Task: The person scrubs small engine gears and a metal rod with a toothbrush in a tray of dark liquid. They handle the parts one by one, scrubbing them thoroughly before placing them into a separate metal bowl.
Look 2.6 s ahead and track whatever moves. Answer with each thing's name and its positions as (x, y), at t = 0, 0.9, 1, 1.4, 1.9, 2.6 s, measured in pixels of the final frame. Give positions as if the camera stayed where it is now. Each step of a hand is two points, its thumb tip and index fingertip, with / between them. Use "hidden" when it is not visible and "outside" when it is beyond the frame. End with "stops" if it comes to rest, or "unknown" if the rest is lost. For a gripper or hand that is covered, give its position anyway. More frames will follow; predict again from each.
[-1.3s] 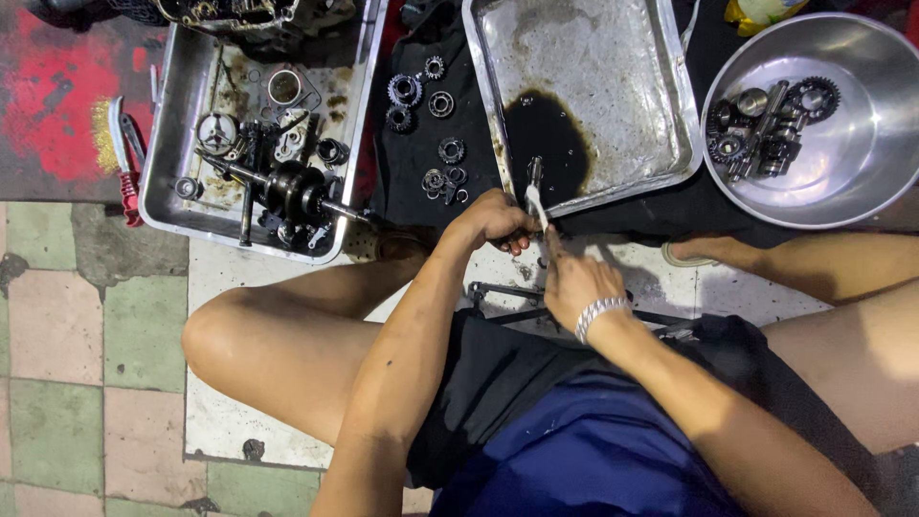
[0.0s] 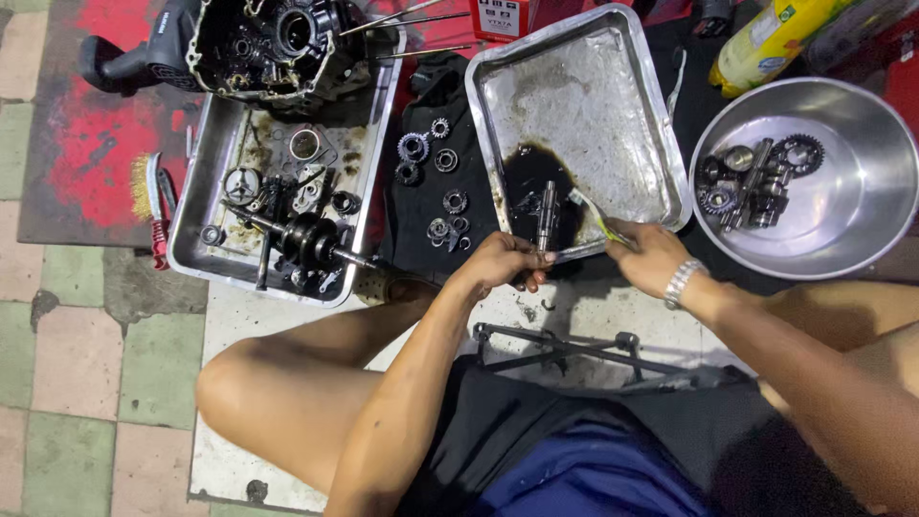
splined metal shaft: (547, 220) (557, 194) (554, 195) (533, 223) stops
green and white toothbrush: (603, 224) (584, 237) (587, 235) (587, 224) (572, 247) (572, 246)
left hand: (551, 257)/(546, 267) (571, 235)/(555, 253) (566, 235)/(554, 251) (532, 237)/(518, 250) (525, 242)/(514, 252) (523, 239)/(513, 250)
right hand: (605, 241)/(607, 215) (587, 250)/(587, 233) (590, 250)/(599, 233) (601, 241)/(597, 219) (588, 270)/(579, 254) (590, 267)/(579, 251)

